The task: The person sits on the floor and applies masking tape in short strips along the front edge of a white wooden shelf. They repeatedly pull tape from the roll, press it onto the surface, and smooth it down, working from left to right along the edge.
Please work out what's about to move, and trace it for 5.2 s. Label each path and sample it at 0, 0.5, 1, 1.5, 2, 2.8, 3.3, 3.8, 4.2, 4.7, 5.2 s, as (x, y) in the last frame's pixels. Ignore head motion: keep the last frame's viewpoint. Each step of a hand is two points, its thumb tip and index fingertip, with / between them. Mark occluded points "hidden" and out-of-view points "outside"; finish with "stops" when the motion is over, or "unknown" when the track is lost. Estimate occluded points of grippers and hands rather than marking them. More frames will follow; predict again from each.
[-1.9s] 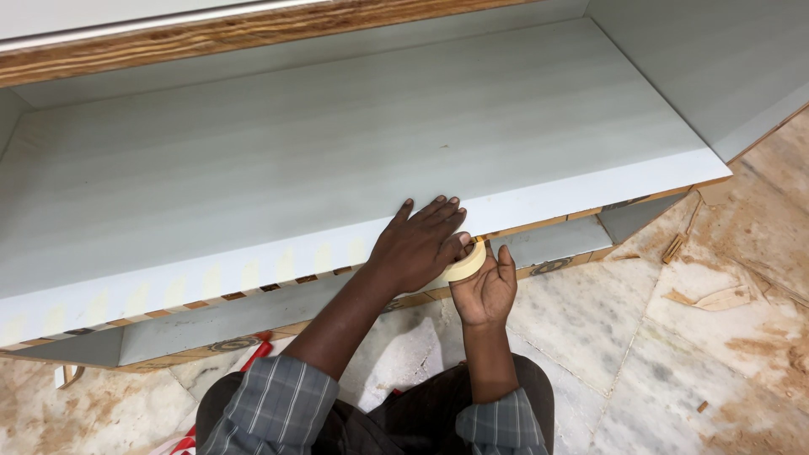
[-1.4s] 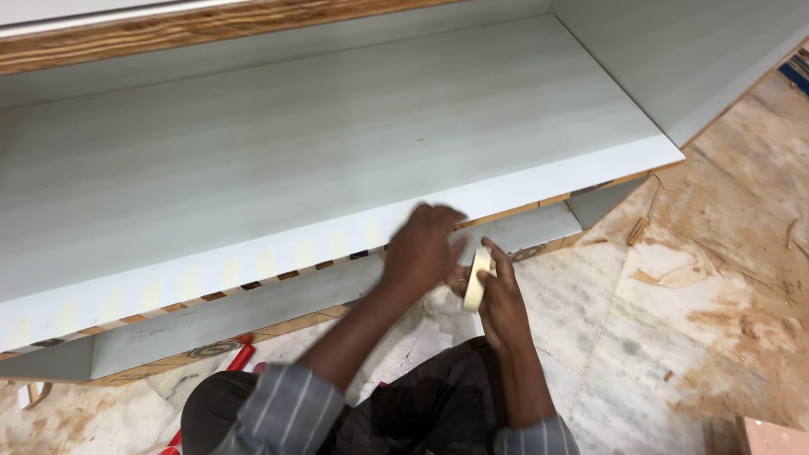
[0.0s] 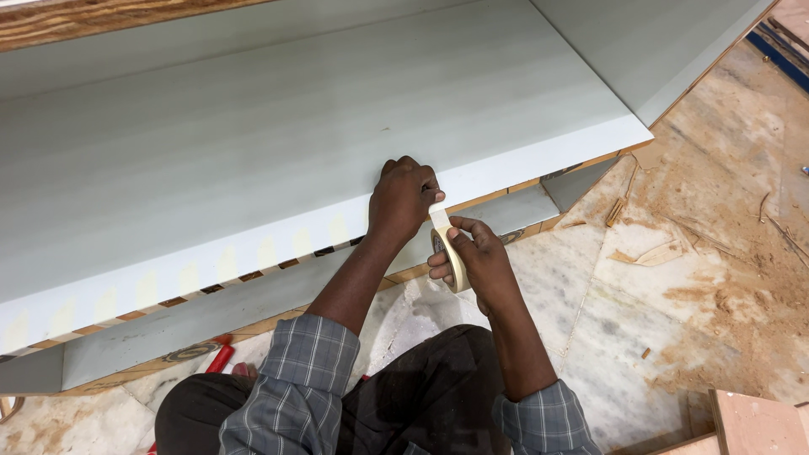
roll of cream masking tape: (450, 260) (444, 262) (427, 261) hidden hidden hidden (462, 273) (489, 297) (506, 302) (522, 312) (484, 294)
left hand: (441, 197)/(430, 195) (438, 194)/(422, 177) (438, 203)/(423, 167) (413, 210)/(414, 178) (414, 198)/(414, 184) (423, 194)/(416, 185) (454, 200)/(449, 176) (464, 231)/(475, 192) (525, 235)/(519, 218) (518, 276)/(511, 254) (460, 187)/(455, 172)
right hand: (453, 228)/(447, 223) (445, 235)/(439, 225) (433, 234)/(423, 235) (425, 222)/(420, 212) (418, 193)/(410, 189) (376, 209)/(367, 193) (461, 263)/(470, 236) (490, 287)/(501, 255) (514, 290)/(527, 258) (518, 306)/(527, 268) (497, 264)/(490, 247)

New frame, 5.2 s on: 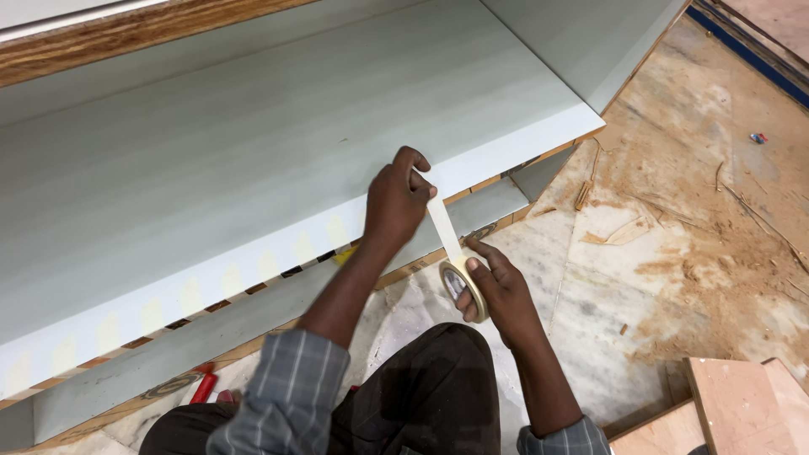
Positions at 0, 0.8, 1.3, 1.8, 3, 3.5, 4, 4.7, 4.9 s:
roll of cream masking tape: (463, 289) (462, 278) (454, 277) (447, 274) hidden hidden hidden (449, 252) (448, 270)
left hand: (431, 188)/(425, 174) (425, 187)/(423, 168) (422, 190)/(420, 159) (426, 180)/(416, 153) (407, 193)/(405, 182) (412, 188)/(410, 181) (419, 184)/(407, 175) (446, 189)/(430, 151) (462, 186)/(442, 153)
right hand: (472, 260)/(466, 243) (464, 254)/(454, 244) (446, 237)/(447, 249) (443, 241)/(443, 248) (402, 198)/(400, 193) (385, 203)/(377, 193) (398, 187)/(379, 181) (452, 241)/(458, 224) (449, 259)/(457, 235)

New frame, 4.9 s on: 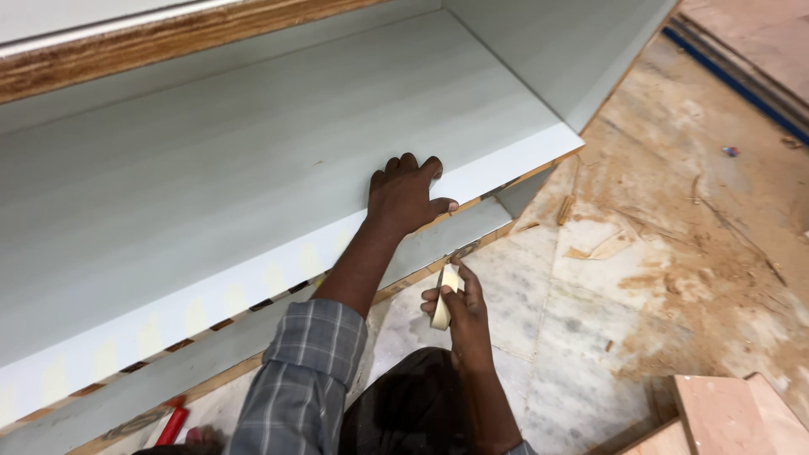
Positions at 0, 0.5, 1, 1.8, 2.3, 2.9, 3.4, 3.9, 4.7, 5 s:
roll of cream masking tape: (444, 297) (472, 326) (461, 319) (468, 313) (488, 317) (470, 281) (462, 278) (461, 279) (437, 281) (432, 281)
left hand: (456, 211)/(434, 177) (435, 221)/(439, 182) (475, 190)/(478, 161) (676, 312)/(674, 313) (474, 285)/(468, 278) (454, 221)/(444, 223) (432, 204)/(423, 205) (433, 208)/(423, 205) (414, 185)/(409, 181) (433, 241)/(417, 199)
right hand: (445, 286)/(452, 260) (468, 314)/(480, 288) (459, 308)/(468, 285) (465, 309)/(470, 287) (485, 319)/(490, 281) (468, 255)/(464, 241) (457, 246)/(448, 240) (456, 248)/(446, 243) (441, 251)/(431, 255) (433, 250)/(423, 257)

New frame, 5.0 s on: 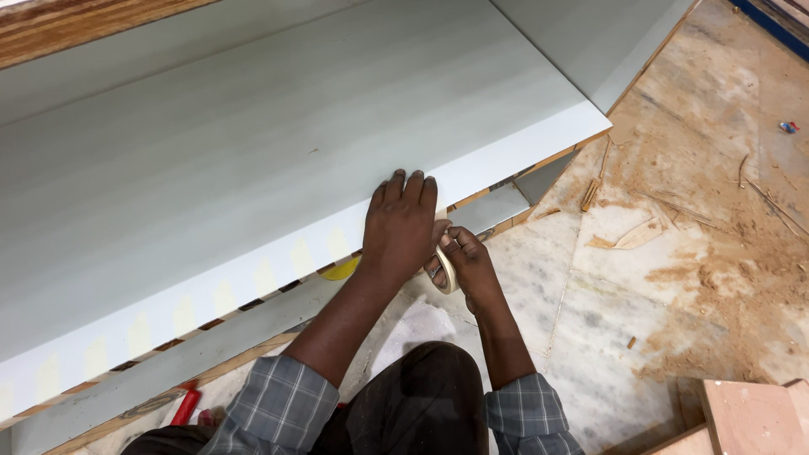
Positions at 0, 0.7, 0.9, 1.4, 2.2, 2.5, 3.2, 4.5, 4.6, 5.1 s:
roll of cream masking tape: (442, 268) hidden hidden hidden hidden (477, 258) (500, 251) (477, 250) (474, 248) (462, 246)
left hand: (444, 226)/(426, 181) (432, 193)/(432, 172) (433, 185)/(431, 174) (421, 175)/(431, 174) (437, 175)/(429, 169) (467, 188)/(450, 171) (477, 173)/(467, 178) (467, 170)/(449, 116) (465, 161)/(449, 120) (476, 198)/(457, 155)
right hand: (444, 235)/(434, 242) (434, 193)/(430, 180) (424, 182)/(420, 174) (415, 181)/(414, 172) (408, 181)/(392, 174) (466, 254)/(480, 218) (500, 217)/(499, 203) (483, 220)/(474, 218) (483, 219)/(472, 220) (472, 213)/(460, 219)

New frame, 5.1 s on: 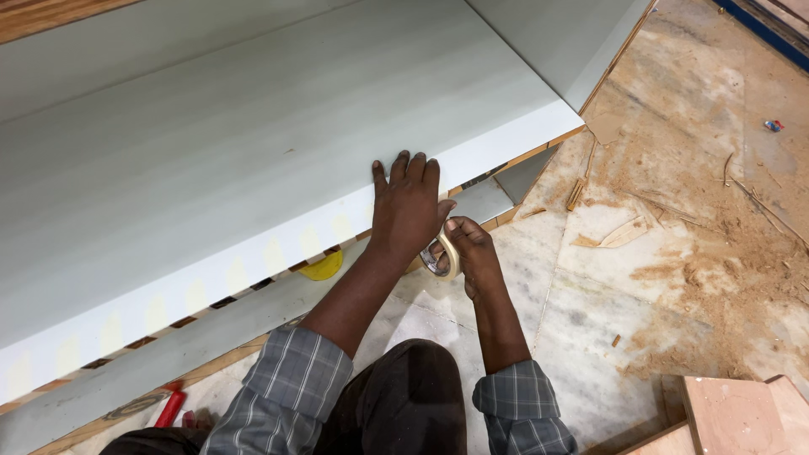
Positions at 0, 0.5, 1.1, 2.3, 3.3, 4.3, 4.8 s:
roll of cream masking tape: (441, 254) (438, 244) hidden hidden (511, 347) (574, 390) (657, 281)
left hand: (452, 205)/(430, 163) (431, 197)/(428, 163) (435, 191)/(430, 170) (434, 177)/(427, 175) (526, 360)/(520, 303) (586, 383)/(592, 358) (670, 299)/(657, 261)
right hand: (450, 221)/(439, 227) (436, 214)/(430, 213) (406, 182)/(404, 166) (398, 182)/(398, 169) (586, 427)/(655, 408) outside/(603, 433) outside/(594, 429)

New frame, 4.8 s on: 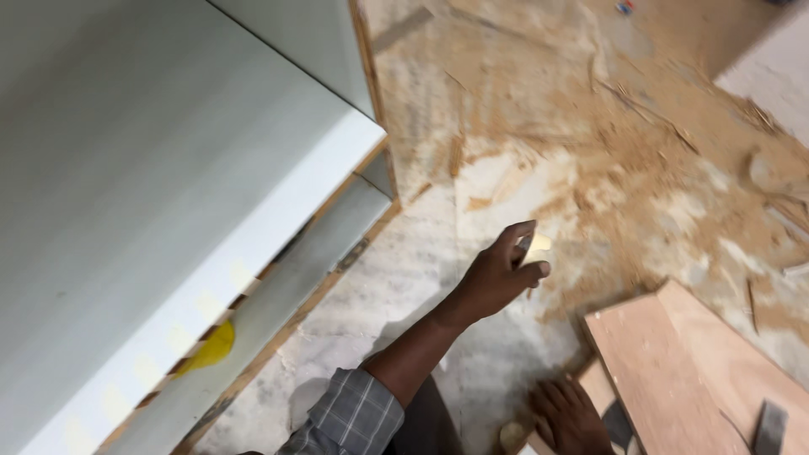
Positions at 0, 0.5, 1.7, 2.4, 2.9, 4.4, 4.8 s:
roll of cream masking tape: (532, 249) (560, 178) (456, 237) (379, 278) (364, 277) (351, 254) hidden
left hand: (543, 266)/(532, 227) (564, 171)/(550, 140) (451, 233)/(434, 202) (344, 223)/(332, 231) (323, 208)/(309, 213) (319, 242)/(304, 211) (310, 230)/(294, 202)
right hand: (536, 420)/(531, 390) (556, 399)/(553, 380) (469, 276)/(468, 245) (379, 268)/(377, 239) (358, 256)/(344, 246) (343, 242)/(336, 237) (343, 235)/(332, 229)

